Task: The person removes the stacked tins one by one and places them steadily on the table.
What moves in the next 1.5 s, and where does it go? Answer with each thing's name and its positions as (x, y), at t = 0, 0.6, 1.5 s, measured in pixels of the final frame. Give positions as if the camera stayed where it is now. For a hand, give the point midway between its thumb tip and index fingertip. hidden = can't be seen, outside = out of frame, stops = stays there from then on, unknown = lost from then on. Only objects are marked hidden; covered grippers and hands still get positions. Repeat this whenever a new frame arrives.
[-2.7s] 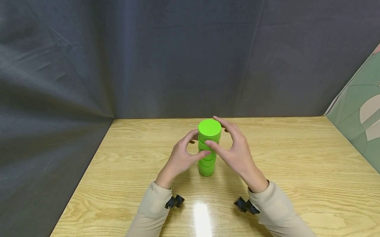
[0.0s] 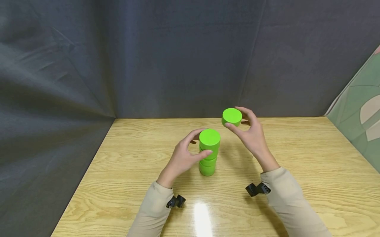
round green tin: (232, 118) (230, 122) (230, 128)
right hand: (236, 116) (233, 121) (234, 127)

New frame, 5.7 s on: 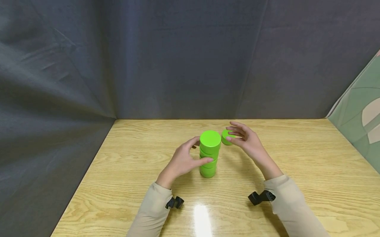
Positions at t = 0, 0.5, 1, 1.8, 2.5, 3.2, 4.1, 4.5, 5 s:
round green tin: (210, 142) (210, 142) (210, 142) (209, 142) (210, 142) (216, 138) (229, 132) (232, 132) (238, 129)
right hand: (233, 129) (229, 132) (223, 136) (215, 141) (214, 141) (219, 137) (232, 132) (236, 130) (242, 128)

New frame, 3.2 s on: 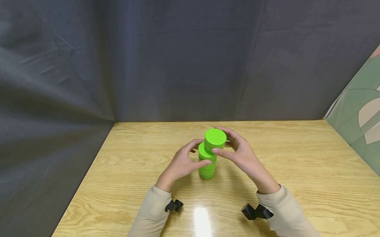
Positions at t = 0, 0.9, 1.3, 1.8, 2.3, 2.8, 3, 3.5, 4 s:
round green tin: (216, 140) (228, 134) (231, 133) (237, 131) (240, 130) (243, 131) (244, 131) (247, 130) (247, 132)
right hand: (218, 139) (231, 133) (235, 132) (241, 129) (244, 129) (248, 129) (249, 129) (251, 128) (252, 131)

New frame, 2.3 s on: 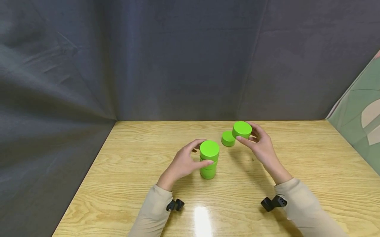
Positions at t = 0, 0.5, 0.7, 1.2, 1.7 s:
right hand: (246, 129) (249, 129) (250, 129) (252, 128) (253, 131)

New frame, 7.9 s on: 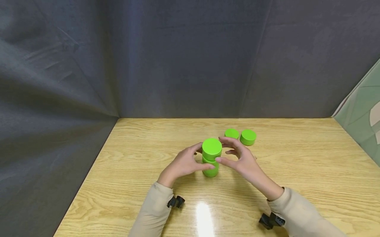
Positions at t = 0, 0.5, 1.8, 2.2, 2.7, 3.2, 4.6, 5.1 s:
round green tin: (212, 149) (212, 149) (212, 150) (215, 149) (221, 148) (228, 147) (248, 143) (254, 141)
right hand: (222, 148) (219, 147) (216, 148) (219, 147) (225, 147) (232, 145) (252, 142) (259, 139)

